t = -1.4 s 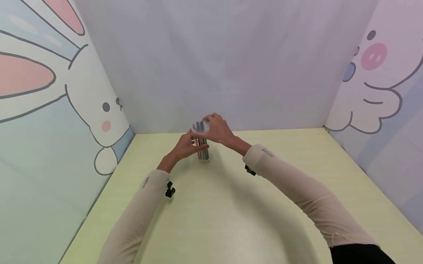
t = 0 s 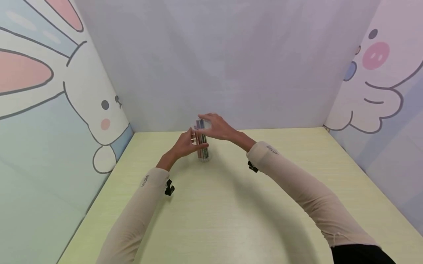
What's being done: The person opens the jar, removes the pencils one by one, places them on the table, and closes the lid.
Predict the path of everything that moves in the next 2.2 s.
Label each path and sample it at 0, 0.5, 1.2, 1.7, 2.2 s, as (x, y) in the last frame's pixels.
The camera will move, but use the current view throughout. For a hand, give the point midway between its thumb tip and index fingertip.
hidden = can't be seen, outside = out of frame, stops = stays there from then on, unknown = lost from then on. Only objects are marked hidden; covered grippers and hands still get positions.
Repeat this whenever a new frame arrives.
clear round plastic lid: (202, 125) (202, 125) (203, 122) (213, 120) (222, 123)
right hand: (196, 123) (196, 123) (198, 120) (210, 118) (219, 123)

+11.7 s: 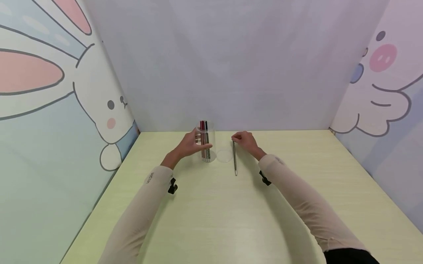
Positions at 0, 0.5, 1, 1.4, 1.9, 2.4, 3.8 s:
right hand: (233, 138) (231, 143) (231, 144) (231, 143) (229, 135) (221, 123) (205, 120)

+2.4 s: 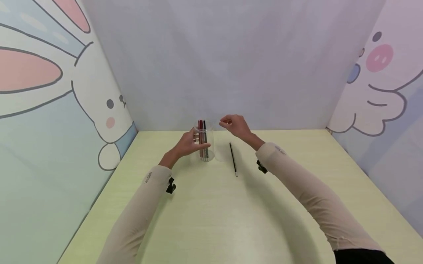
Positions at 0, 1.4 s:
right hand: (220, 123) (204, 119)

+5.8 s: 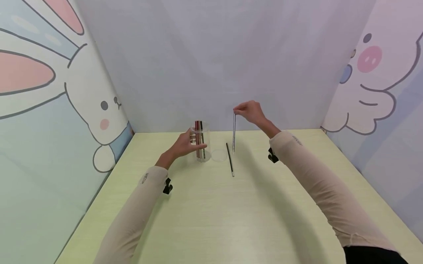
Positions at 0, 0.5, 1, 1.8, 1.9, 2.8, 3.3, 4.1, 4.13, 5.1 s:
dark striped pencil with eraser: (234, 132) (236, 150) (233, 157) (232, 159) stops
right hand: (234, 110) (236, 128) (232, 138) (228, 143) (228, 143) (228, 142) (223, 132) (210, 117) (210, 117) (195, 120)

